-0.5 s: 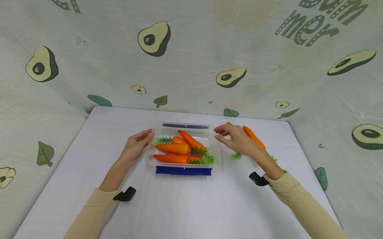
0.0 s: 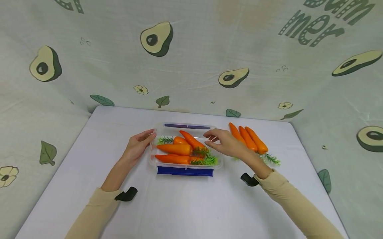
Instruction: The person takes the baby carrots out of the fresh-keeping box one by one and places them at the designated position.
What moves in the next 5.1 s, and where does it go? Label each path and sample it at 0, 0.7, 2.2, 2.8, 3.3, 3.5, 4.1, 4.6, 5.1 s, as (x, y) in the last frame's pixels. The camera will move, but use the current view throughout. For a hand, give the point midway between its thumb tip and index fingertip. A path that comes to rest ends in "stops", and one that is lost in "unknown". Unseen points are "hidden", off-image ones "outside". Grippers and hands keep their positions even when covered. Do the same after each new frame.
orange toy carrot with green leaves: (193, 141) (193, 140) (199, 131) (212, 124) (227, 124) (234, 125) (251, 125) (265, 128) (274, 132)
right hand: (206, 142) (200, 146) (204, 137) (218, 131) (234, 129) (240, 130) (258, 132) (272, 133) (280, 136)

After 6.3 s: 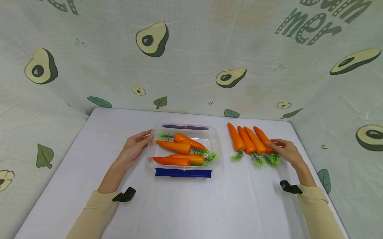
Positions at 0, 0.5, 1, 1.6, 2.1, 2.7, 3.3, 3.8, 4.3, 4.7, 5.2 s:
right hand: (273, 143) (274, 143) (275, 139) (257, 134) (240, 134) (215, 134) (200, 138) (189, 146) (182, 150) (181, 150) (185, 148)

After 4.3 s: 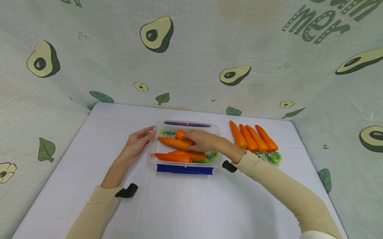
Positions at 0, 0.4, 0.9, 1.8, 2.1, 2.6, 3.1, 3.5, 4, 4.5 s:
light orange toy carrot with green leaves: (177, 143) (177, 143) (180, 142) (206, 126) (224, 122) (238, 133) (240, 150) (236, 160) (234, 166) (233, 166)
right hand: (184, 146) (182, 147) (187, 145) (215, 134) (233, 132) (247, 144) (248, 161) (244, 169) (241, 173) (240, 170)

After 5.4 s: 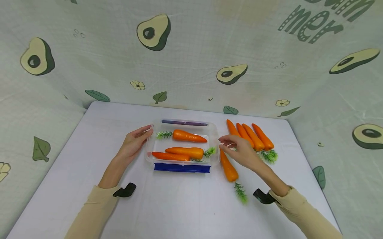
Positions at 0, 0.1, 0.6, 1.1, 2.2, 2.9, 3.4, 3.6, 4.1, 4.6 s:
light orange toy carrot with green leaves: (187, 152) (187, 152) (187, 152) (186, 152) (189, 146) (206, 135) (225, 134) (231, 137) (237, 149) (237, 158)
right hand: (221, 145) (218, 144) (201, 146) (192, 153) (195, 152) (213, 142) (231, 143) (237, 146) (243, 157) (243, 166)

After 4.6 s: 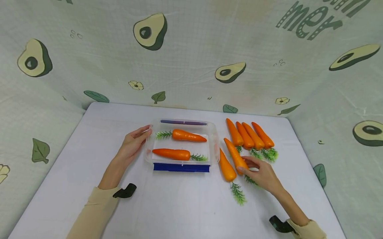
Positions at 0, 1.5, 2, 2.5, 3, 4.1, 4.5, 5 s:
light orange toy carrot with green leaves: (237, 157) (234, 165) stops
dark orange toy carrot with green leaves: (174, 154) (174, 154) (174, 154) (174, 154) (174, 154) (174, 150) (182, 141) (197, 130)
right hand: (242, 165) (241, 162) (232, 146) (211, 141) (192, 145) (183, 153) (192, 146) (209, 138)

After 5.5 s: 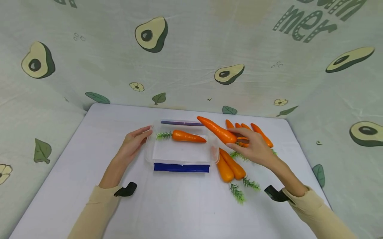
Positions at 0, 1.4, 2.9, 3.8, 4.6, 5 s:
dark orange toy carrot with green leaves: (218, 130) (247, 164) stops
right hand: (230, 140) (257, 175) (250, 151) (224, 133) (195, 131) (183, 135)

